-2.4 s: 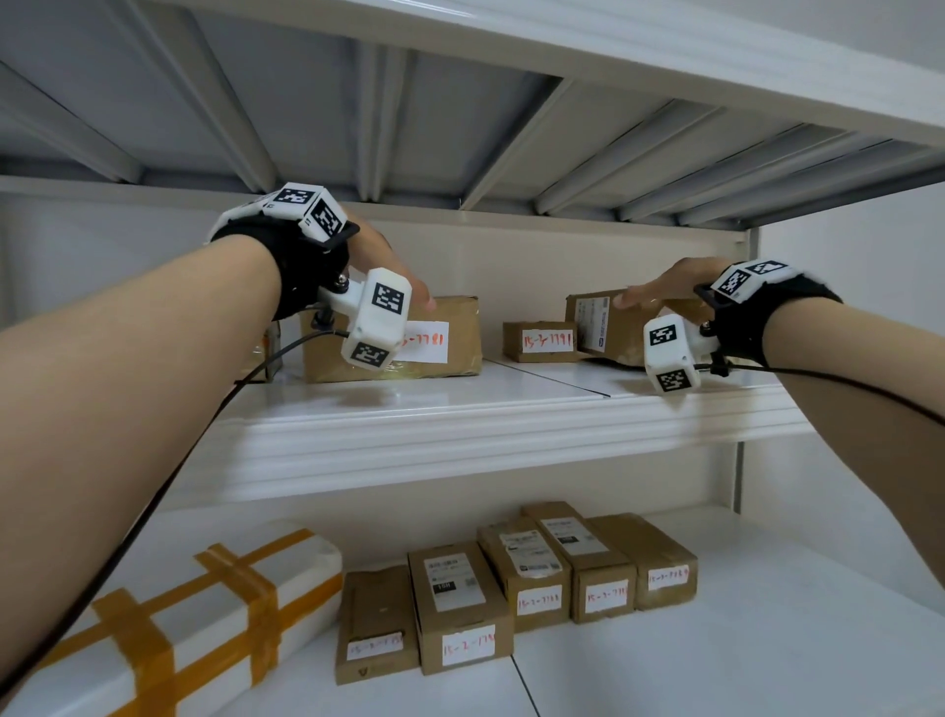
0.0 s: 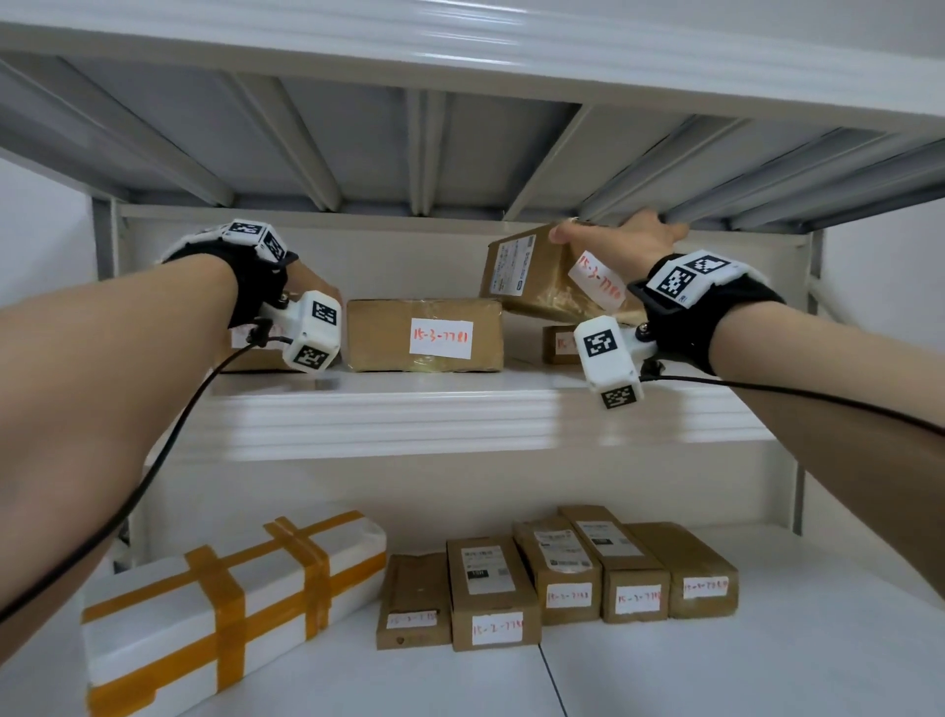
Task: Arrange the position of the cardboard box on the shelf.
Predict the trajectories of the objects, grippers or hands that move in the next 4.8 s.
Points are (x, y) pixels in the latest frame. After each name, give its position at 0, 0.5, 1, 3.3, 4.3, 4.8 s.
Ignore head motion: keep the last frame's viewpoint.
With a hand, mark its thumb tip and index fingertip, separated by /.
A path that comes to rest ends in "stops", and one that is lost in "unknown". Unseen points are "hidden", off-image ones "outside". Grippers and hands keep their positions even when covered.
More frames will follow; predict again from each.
taped cardboard box labeled 15-3-7782: (558, 275) (455, 234) (232, 240) (450, 242) (573, 288) (517, 327)
low cardboard box with white label: hidden hidden outside (270, 330) (290, 343) (261, 344)
right hand: (558, 230)/(639, 222) (450, 186)/(538, 183) (204, 178)/(336, 184) (500, 203)/(497, 236) (628, 239)/(629, 270) (556, 288)/(561, 290)

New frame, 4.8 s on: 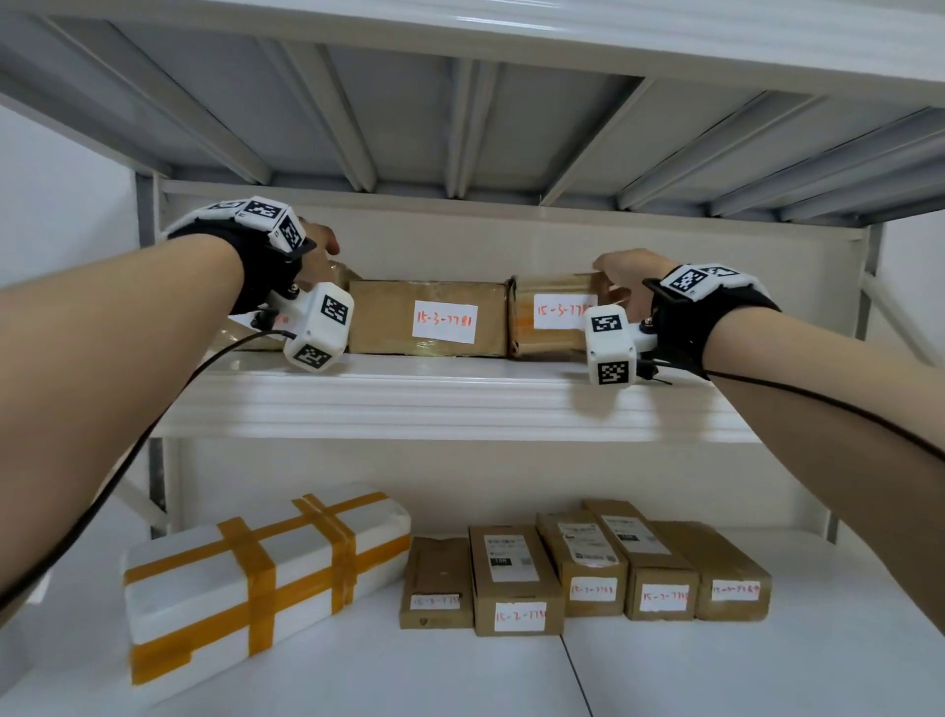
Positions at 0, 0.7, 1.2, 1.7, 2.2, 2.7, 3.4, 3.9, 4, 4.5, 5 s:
taped cardboard box labeled 15-3-7782: (557, 315) (532, 322) (532, 322) (532, 322) (532, 322) hidden hidden hidden hidden hidden hidden
low cardboard box with white label: (301, 322) (258, 321) (307, 326) (307, 326) hidden hidden hidden hidden hidden hidden hidden
right hand: (600, 276)/(606, 278) (514, 295)/(517, 308) (529, 289)/(528, 300) (600, 308)/(603, 316) (553, 275)/(547, 302) (544, 458)/(543, 525) outside outside outside outside outside

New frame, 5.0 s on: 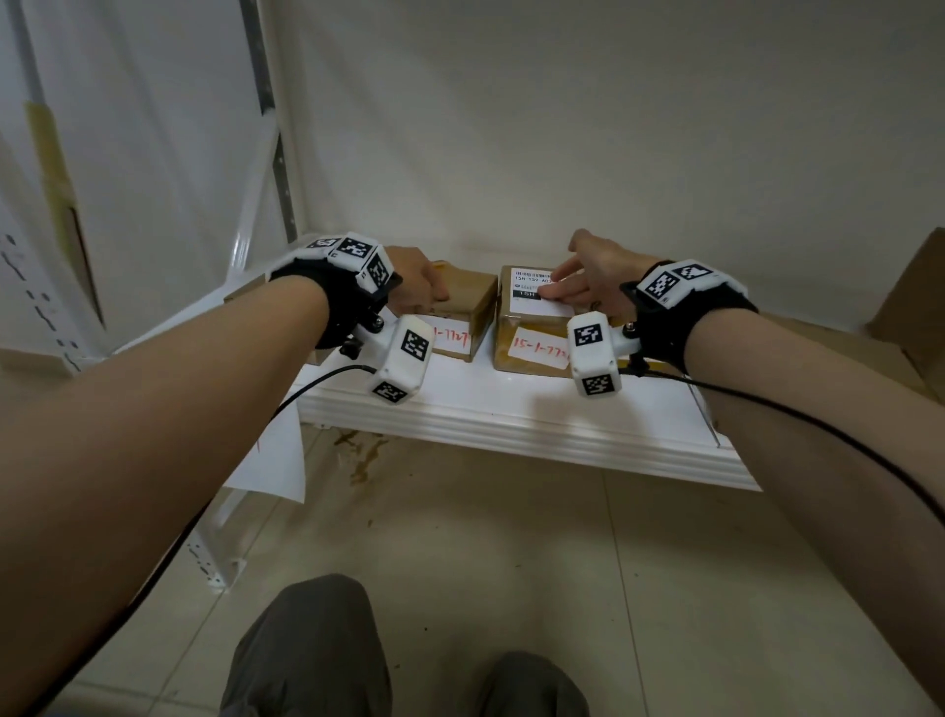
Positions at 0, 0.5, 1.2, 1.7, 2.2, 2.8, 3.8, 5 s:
long brown box labeled 15-1-7720: (251, 291) (251, 291) (251, 291) (251, 291) (287, 291) (417, 169) (555, 312) (540, 307)
small cardboard box with printed shipping label on top: (534, 319) (534, 319) (550, 321) (546, 319) (546, 307) (677, 204) (772, 242) (821, 263)
yellow-taped cardboard box: (637, 300) (637, 300) (637, 300) (637, 300) (637, 300) (637, 300) (637, 300) (661, 294)
left hand: (429, 303)/(443, 302) (470, 278)/(436, 288) (364, 240)/(361, 246) (309, 269)/(303, 256) (340, 297)/(310, 264) (506, 165)/(432, 128) (607, 289)/(551, 289) (721, 309)/(659, 248)
right hand: (566, 253)/(551, 281) (559, 274)/(553, 287) (534, 289)/(563, 299) (491, 303)/(559, 274) (502, 281)/(559, 268) (658, 163)/(707, 165) (763, 209)/(822, 196) (825, 239)/(889, 227)

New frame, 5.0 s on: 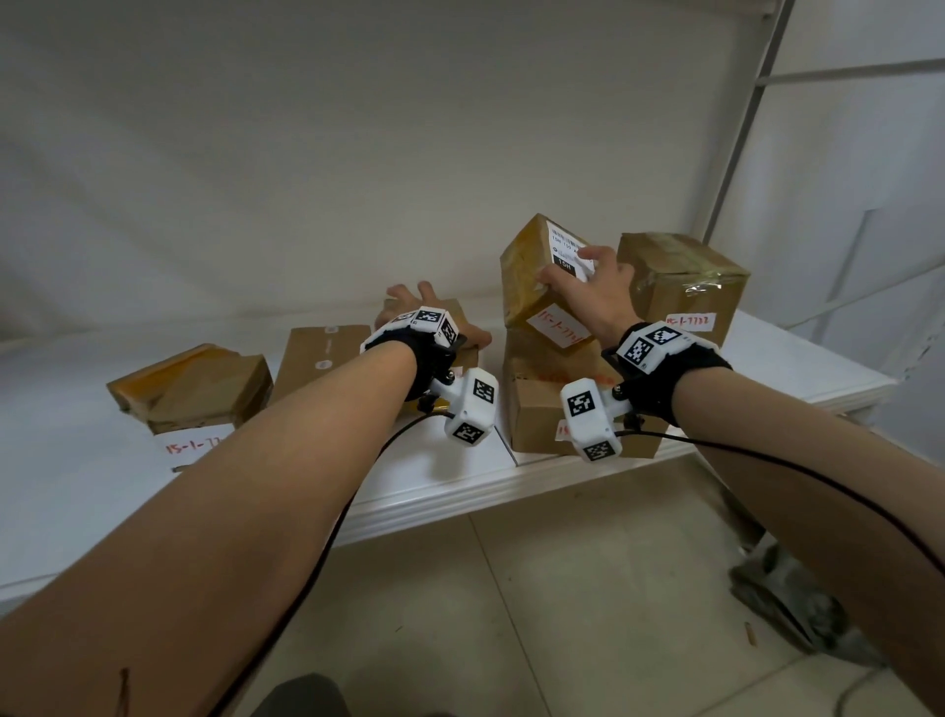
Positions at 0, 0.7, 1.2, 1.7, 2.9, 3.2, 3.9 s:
long brown box labeled 15-1-7720: (317, 364) (317, 364) (317, 364) (342, 386) stops
small cardboard box with printed shipping label on top: (549, 284) (454, 302) (413, 374) (438, 338) (467, 359) stops
yellow-taped cardboard box: (440, 334) (300, 223) (198, 280) (219, 300) (264, 385) (267, 392) (261, 364)
flat wide cardboard box: (569, 396) (569, 396) (569, 396) (569, 396) (569, 396) (562, 404) (511, 349)
left hand: (488, 340)/(427, 292) (369, 215)/(289, 160) (268, 263)/(189, 214) (286, 275)/(223, 234) (351, 361)/(293, 346) (304, 401)/(259, 327) (299, 407)/(251, 332)
right hand: (541, 271)/(581, 251) (426, 292)/(469, 270) (330, 337)/(354, 309) (359, 407)/(355, 346) (443, 336)/(451, 309) (569, 371)/(615, 360) (533, 343)/(548, 339)

